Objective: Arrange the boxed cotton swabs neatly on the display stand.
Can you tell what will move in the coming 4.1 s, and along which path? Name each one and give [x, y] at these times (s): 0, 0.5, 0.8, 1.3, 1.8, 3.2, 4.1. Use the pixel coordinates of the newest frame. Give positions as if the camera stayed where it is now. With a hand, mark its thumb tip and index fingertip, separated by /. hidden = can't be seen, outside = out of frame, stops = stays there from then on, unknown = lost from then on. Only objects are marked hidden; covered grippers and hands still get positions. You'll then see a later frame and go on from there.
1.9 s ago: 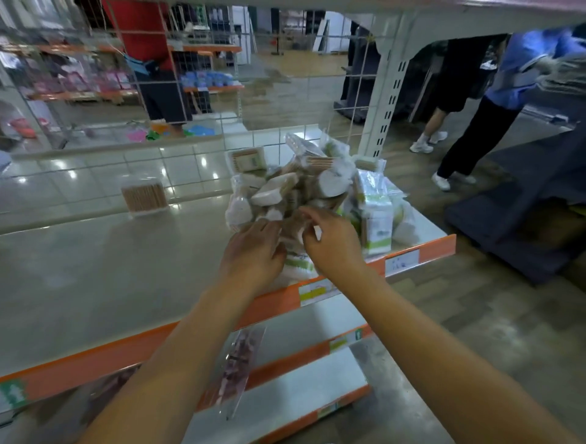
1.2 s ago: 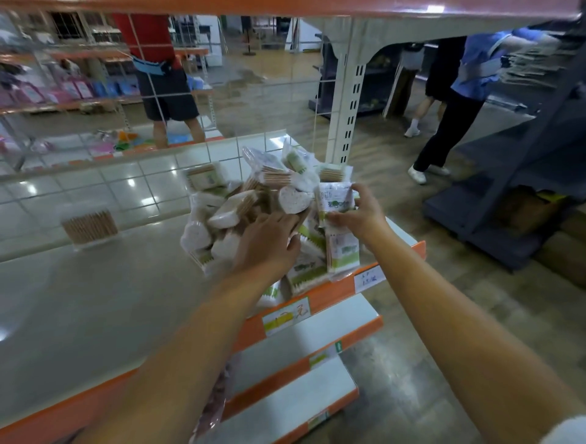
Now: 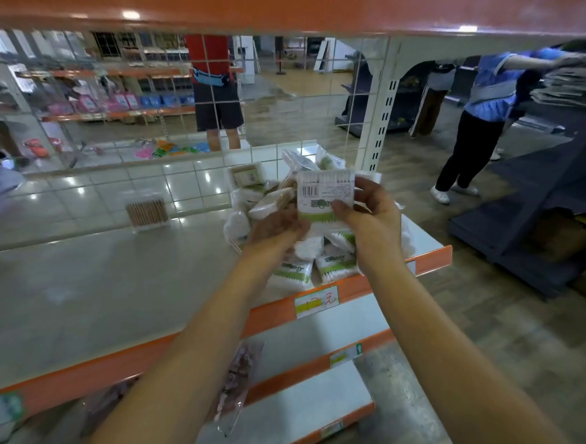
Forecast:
flat cotton swab pack with green label: [325, 197] [293, 206] [264, 267] [240, 256] [108, 280] [102, 266] [145, 214]
left hand: [317, 223]/[314, 217] [276, 226]/[278, 222] [270, 233]/[268, 231] [237, 260]/[233, 252] [126, 277]/[118, 273] [62, 315]/[76, 303] [109, 297]/[116, 305]
right hand: [333, 204]/[345, 182] [305, 214]/[322, 186] [279, 245]/[284, 223] [265, 244]/[271, 235] [164, 266]/[168, 258] [118, 264]/[127, 245] [160, 218]/[160, 206]

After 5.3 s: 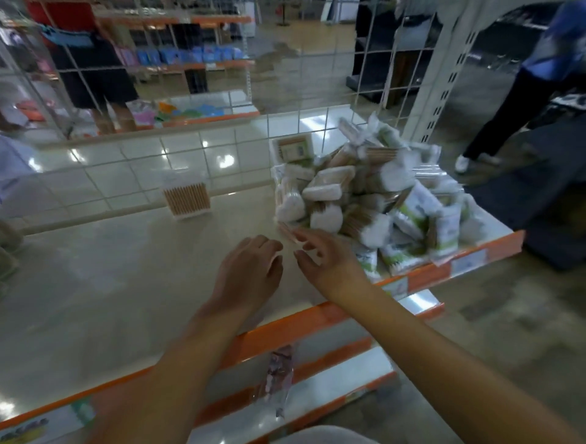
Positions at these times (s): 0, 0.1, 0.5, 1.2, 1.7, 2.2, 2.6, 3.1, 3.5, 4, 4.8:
heart-shaped cotton swab box: [366, 226] [366, 226] [366, 226] [364, 221] [383, 213] [350, 217] [323, 225] [184, 264] [36, 310] outside outside
left hand: [278, 258]/[278, 256] [298, 257]/[297, 255] [347, 248]/[344, 246] [343, 248]/[339, 248] [376, 217]/[374, 199] [334, 226]/[340, 207] [305, 229]/[309, 213] [166, 293]/[171, 258] [55, 325]/outside outside outside
right hand: [293, 247]/[290, 226] [318, 252]/[312, 234] [380, 216]/[369, 210] [351, 227]/[358, 199] [385, 216]/[404, 155] [375, 197]/[357, 190] [344, 206]/[345, 202] [210, 235]/[199, 235] [82, 280]/[71, 276] [27, 339]/[31, 316] [35, 341]/[34, 332]

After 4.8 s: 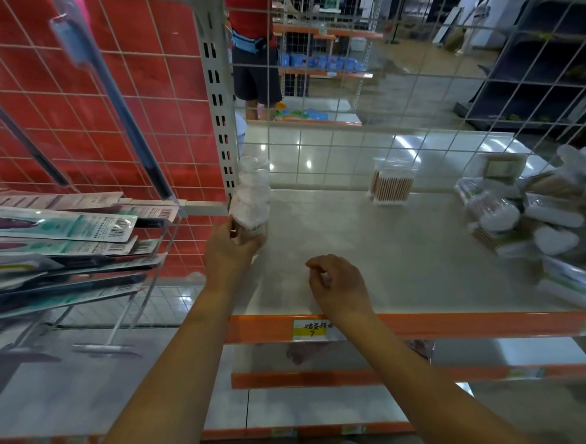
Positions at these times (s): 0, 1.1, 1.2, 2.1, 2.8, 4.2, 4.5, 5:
left hand: [264, 235]/[248, 216] [337, 249]/[309, 209] [364, 249]/[338, 209] outside/[577, 237] outside outside outside outside
right hand: [314, 266]/[304, 260] [364, 261]/[357, 228] [389, 261]/[383, 227] outside outside outside outside outside

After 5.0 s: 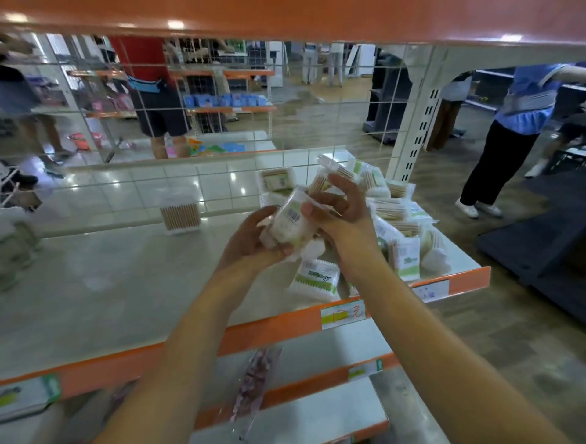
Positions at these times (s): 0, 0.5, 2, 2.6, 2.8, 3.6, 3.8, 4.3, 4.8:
heart-shaped cotton swab box: [291, 222] [172, 251] outside outside outside outside stops
left hand: [293, 256]/[283, 211] [173, 258]/[148, 206] outside outside outside [149, 323]/[156, 283] [203, 304]/[207, 264] [286, 267]/[286, 239] [296, 262]/[291, 241]
right hand: [299, 211]/[322, 180] [138, 285]/[169, 218] [25, 348]/[38, 322] [24, 350]/[42, 328] [14, 347]/[31, 317] [167, 307]/[180, 276] [218, 296]/[226, 268] [319, 279]/[313, 259] [310, 256]/[303, 224]

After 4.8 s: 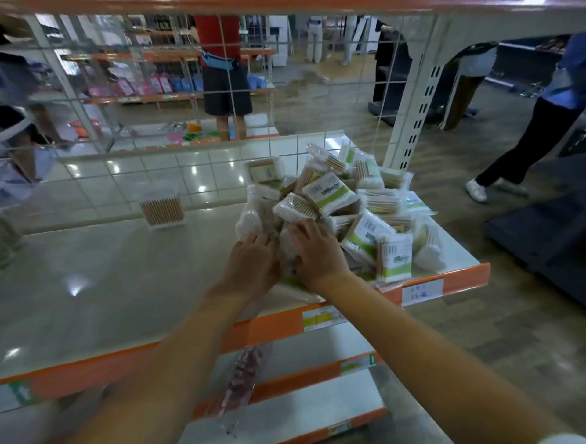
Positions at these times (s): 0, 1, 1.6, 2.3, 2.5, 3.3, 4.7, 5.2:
heart-shaped cotton swab box: [291, 243] [293, 224] [281, 222] [239, 238] [199, 243] [30, 265] outside outside
left hand: [280, 260]/[275, 236] [289, 253]/[283, 214] [295, 239]/[280, 219] [237, 251]/[235, 219] [201, 262]/[192, 214] outside/[41, 248] outside outside
right hand: [295, 253]/[288, 219] [277, 221]/[295, 181] [288, 224]/[295, 200] [252, 242]/[259, 212] [221, 226]/[225, 214] [16, 275]/[63, 262] outside outside/[1, 368]

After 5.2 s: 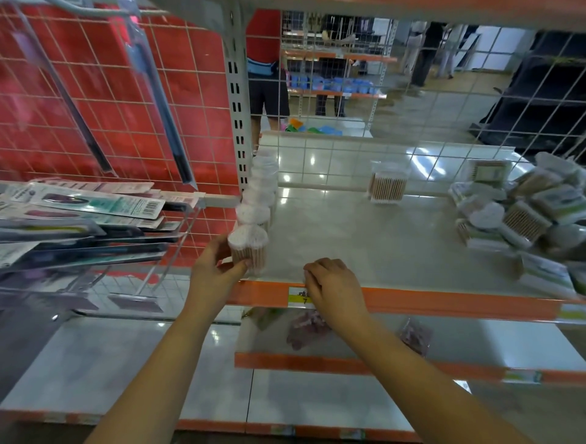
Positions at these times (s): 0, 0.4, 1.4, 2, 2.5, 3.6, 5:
flat cotton swab pack with green label: [547, 276] [547, 276] [547, 276] [547, 276] [547, 276] [547, 276] [569, 252]
left hand: [248, 261]/[239, 235] [249, 259]/[240, 235] [249, 257]/[239, 231] [251, 232]/[240, 206] [322, 253]/[313, 234] [519, 277]/[496, 257] [555, 269]/[534, 247]
right hand: [309, 274]/[310, 279] [309, 274]/[309, 279] [311, 279]/[311, 285] [314, 260]/[310, 246] [339, 257]/[334, 231] [543, 275]/[529, 254] [573, 255]/outside

